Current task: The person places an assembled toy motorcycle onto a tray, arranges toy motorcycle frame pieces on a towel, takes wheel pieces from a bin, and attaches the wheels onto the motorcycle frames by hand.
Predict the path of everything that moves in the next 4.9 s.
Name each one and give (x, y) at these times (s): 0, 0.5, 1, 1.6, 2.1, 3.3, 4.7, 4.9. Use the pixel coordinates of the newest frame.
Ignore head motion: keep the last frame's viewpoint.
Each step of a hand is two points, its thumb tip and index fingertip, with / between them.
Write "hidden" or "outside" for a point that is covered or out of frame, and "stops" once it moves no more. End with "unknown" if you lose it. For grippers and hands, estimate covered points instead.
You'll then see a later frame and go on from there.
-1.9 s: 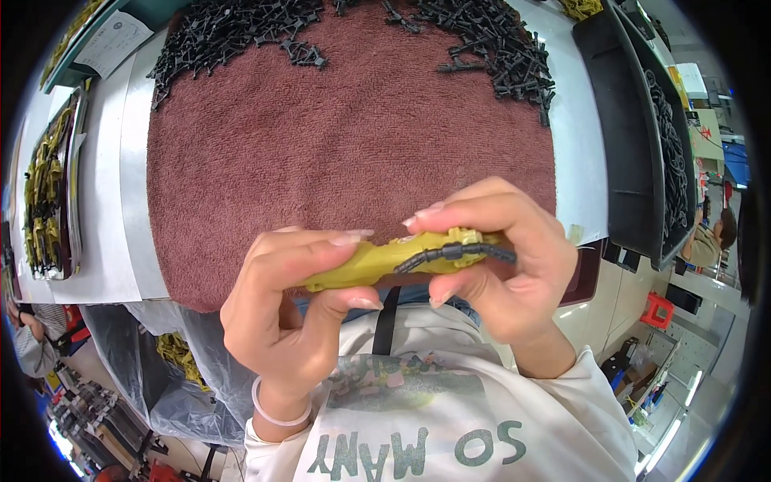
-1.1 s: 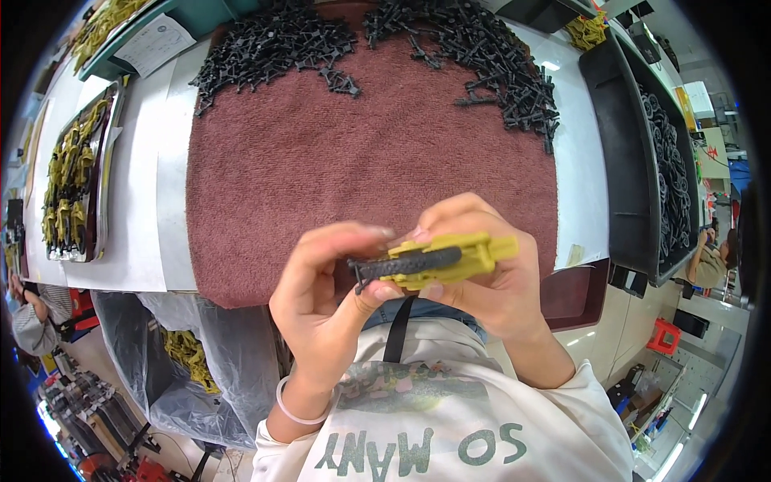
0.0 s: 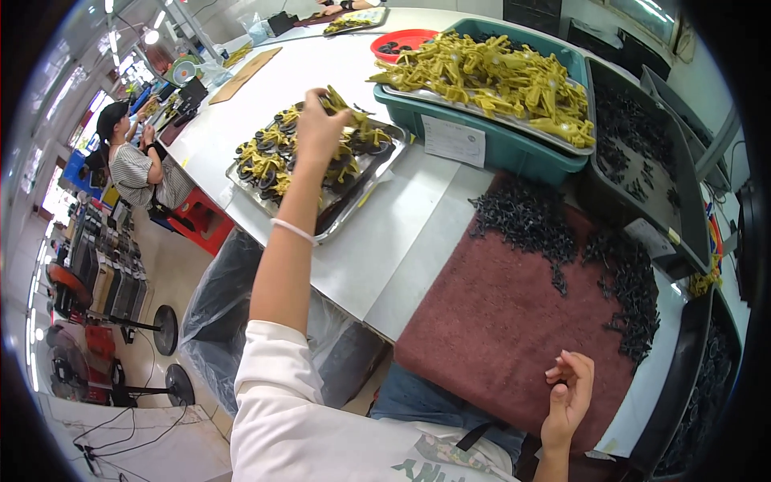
assembled yellow toy motorcycle: (341, 111) (329, 131) hidden hidden hidden hidden hidden hidden
yellow motorcycle frame half: hidden hidden hidden hidden hidden (537, 395) (498, 323) (501, 328)
yellow motorcycle frame half: hidden hidden hidden hidden hidden (545, 396) (557, 351) (560, 341)
left hand: (348, 112)/(322, 93) (362, 115)/(328, 105) (349, 125)/(327, 116) (309, 138)/(293, 132) (509, 72)/(497, 43) (563, 392)/(547, 366) (467, 324)/(478, 302) (464, 325)/(479, 310)
right hand: (561, 383)/(562, 355) (550, 373)/(553, 362) (549, 377)/(547, 369) (542, 379)/(541, 373) (535, 383)/(535, 377) (521, 432)/(562, 386) (562, 361)/(583, 345) (565, 352)/(576, 336)

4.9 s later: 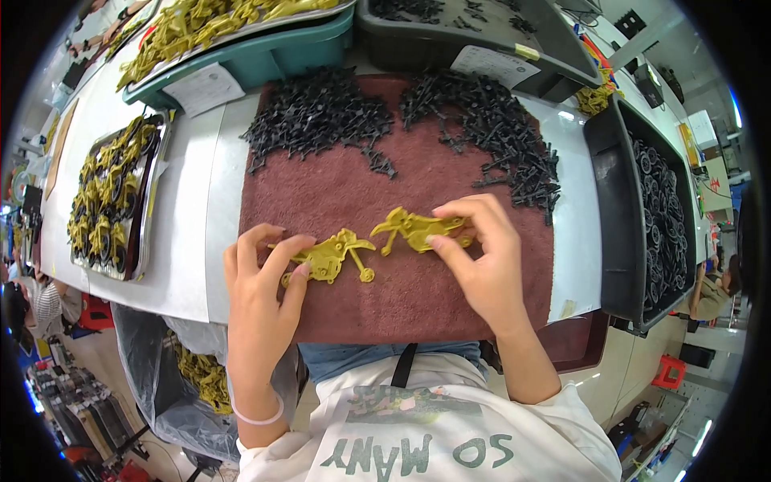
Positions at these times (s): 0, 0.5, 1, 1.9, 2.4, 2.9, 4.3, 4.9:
yellow motorcycle frame half: (325, 258) (322, 266) (322, 279) (322, 279) (322, 279) (322, 279) (326, 267) (308, 276)
yellow motorcycle frame half: (422, 230) (410, 218) (332, 225) (335, 227) (337, 227) (337, 227) (327, 222) (294, 219)
yellow motorcycle frame half: hidden hidden hidden (377, 177) (428, 316) (568, 244) (427, 213) (391, 216)
yellow motorcycle frame half: hidden hidden hidden (340, 207) (413, 320) (225, 288) (403, 280) (373, 277)
left hand: (296, 272)/(301, 248) (288, 277)/(300, 256) (162, 148)/(151, 126) (341, 260)/(365, 163) (427, 377)/(444, 275) (160, 292)/(205, 237) (369, 282)/(371, 232) (336, 284)/(313, 236)
right hand: (438, 239)/(441, 215) (420, 233)/(428, 202) (345, 225)/(343, 210) (356, 270)/(342, 222) (408, 344)/(414, 333) (622, 268)/(604, 247) (420, 281)/(418, 260) (371, 286)/(370, 218)

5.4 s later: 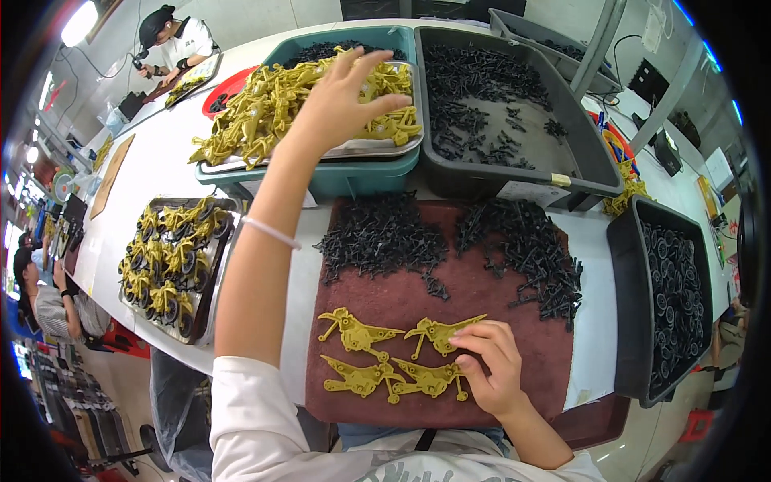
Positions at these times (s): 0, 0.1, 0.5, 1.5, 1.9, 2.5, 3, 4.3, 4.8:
yellow motorcycle frame half: hidden hidden (343, 196) (495, 452) (483, 447) (522, 338) (513, 322) stops
yellow motorcycle frame half: hidden hidden (331, 207) (516, 438) (482, 437) (365, 418) (422, 394) (507, 366) (507, 366)
left hand: (405, 102)/(379, 56) (394, 102)/(379, 63) (364, 157)/(362, 118) outside/(513, 407) (483, 477)/(483, 429) (320, 442)/(345, 405) (406, 410)/(392, 388) (284, 73)/(283, 52) (496, 448)/(498, 400)
right hand: (453, 358)/(456, 341) (457, 357)/(458, 343) (470, 367)/(473, 347) (475, 472)/(477, 456) (466, 463)/(468, 457) (537, 349)/(543, 341) (525, 345)/(532, 335) (565, 340)/(569, 333) (502, 423)/(523, 375)

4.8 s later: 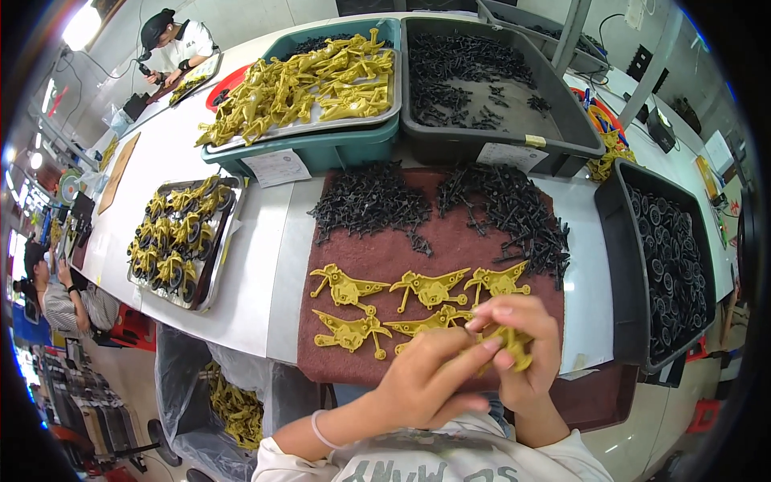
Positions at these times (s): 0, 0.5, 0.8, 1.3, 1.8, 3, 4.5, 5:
yellow motorcycle frame half: (431, 289) (431, 289) (431, 289) (431, 289) (431, 289) hidden (416, 287) (404, 286)
yellow motorcycle frame half: (426, 325) (426, 325) (426, 325) (426, 325) (426, 325) (426, 325) hidden (391, 319)
yellow motorcycle frame half: (494, 321) (494, 321) (494, 321) (494, 321) (494, 321) (494, 321) (474, 328) (464, 328)
yellow motorcycle frame half: (513, 346) (460, 397) (547, 364) (561, 309) (552, 323) (552, 323) (524, 334) (519, 333)
yellow motorcycle frame half: (499, 343) (453, 394) (413, 394) (407, 388) (430, 376) (572, 274) (544, 276) (541, 279)
left hand: (485, 401)/(480, 341) (457, 395)/(473, 364) (367, 371)/(419, 373) (341, 355)/(379, 369) (350, 342)/(388, 359) (544, 241)/(560, 219) (461, 354)/(481, 307) (394, 334)/(396, 284)
right hand: (483, 362)/(498, 307) (458, 403)/(463, 395) (565, 342)/(582, 338) (584, 314)/(589, 311) (572, 346)/(575, 333) (588, 279)/(591, 267) (506, 347)/(515, 301) (493, 345)/(504, 297)

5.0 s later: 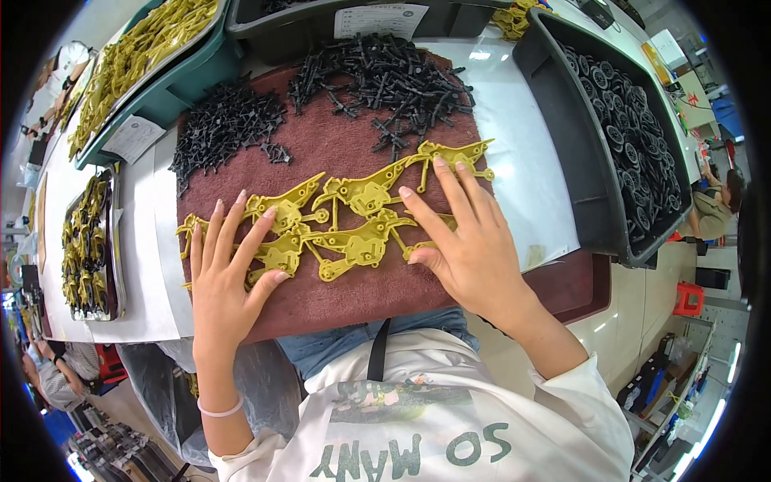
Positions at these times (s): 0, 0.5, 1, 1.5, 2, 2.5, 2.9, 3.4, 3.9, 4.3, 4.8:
yellow motorcycle frame half: (282, 212) (257, 214) (253, 215) stops
yellow motorcycle frame half: (277, 257) (260, 252) (267, 250) (251, 266) stops
yellow motorcycle frame half: (366, 194) (366, 194) (356, 194) (352, 200) (339, 200) stops
yellow motorcycle frame half: (364, 245) (344, 250) (350, 256) (360, 254) (356, 245) (353, 252) stops
yellow motorcycle frame half: (454, 159) (455, 164) (455, 164) (453, 162) (424, 176) stops
handful of black toy wheels: hidden hidden hidden hidden hidden hidden (598, 201) (608, 175) (601, 175) (628, 176) (605, 84)
left hand: (287, 273)/(269, 214) (253, 268)/(244, 218) (288, 236)/(275, 185) (352, 267)/(335, 199) (375, 256)/(360, 197) (322, 280)/(313, 245) (307, 276)/(307, 252) (302, 274)/(308, 257) (302, 274)/(312, 260) stops
right hand: (408, 257)/(407, 193) (380, 304)/(359, 246) (367, 279)/(356, 224) (442, 218)/(439, 171) (472, 237)/(480, 179) (613, 231)/(612, 167) (597, 245)/(594, 175) (606, 204)/(608, 149) (603, 204)/(598, 151) (624, 201)/(624, 155) (599, 103)/(581, 37)

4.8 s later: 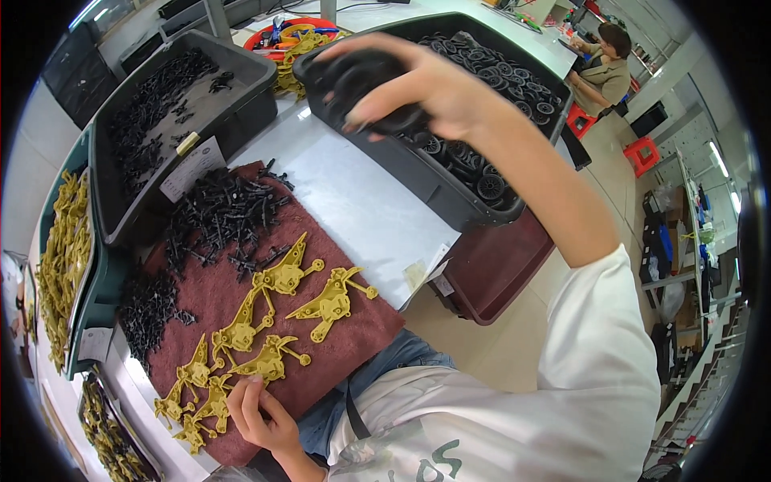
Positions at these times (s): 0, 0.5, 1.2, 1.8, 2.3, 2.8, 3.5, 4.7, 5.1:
handful of black toy wheels: (367, 90) (327, 167) (341, 174) stops
handful of black toy wheels: hidden hidden (448, 95) (461, 111) (458, 120) (472, 109) (310, 160) (318, 161) (318, 161)
handful of black toy wheels: hidden hidden hidden hidden hidden hidden hidden (435, 113) (447, 148)
right hand: (363, 119)/(325, 66) (358, 181)/(323, 159) (442, 119)/(428, 80) (455, 135)/(438, 99) (466, 142)/(446, 101) (465, 111)/(452, 83) (320, 186)/(298, 145) (422, 109)/(415, 99) (454, 178)/(429, 115)

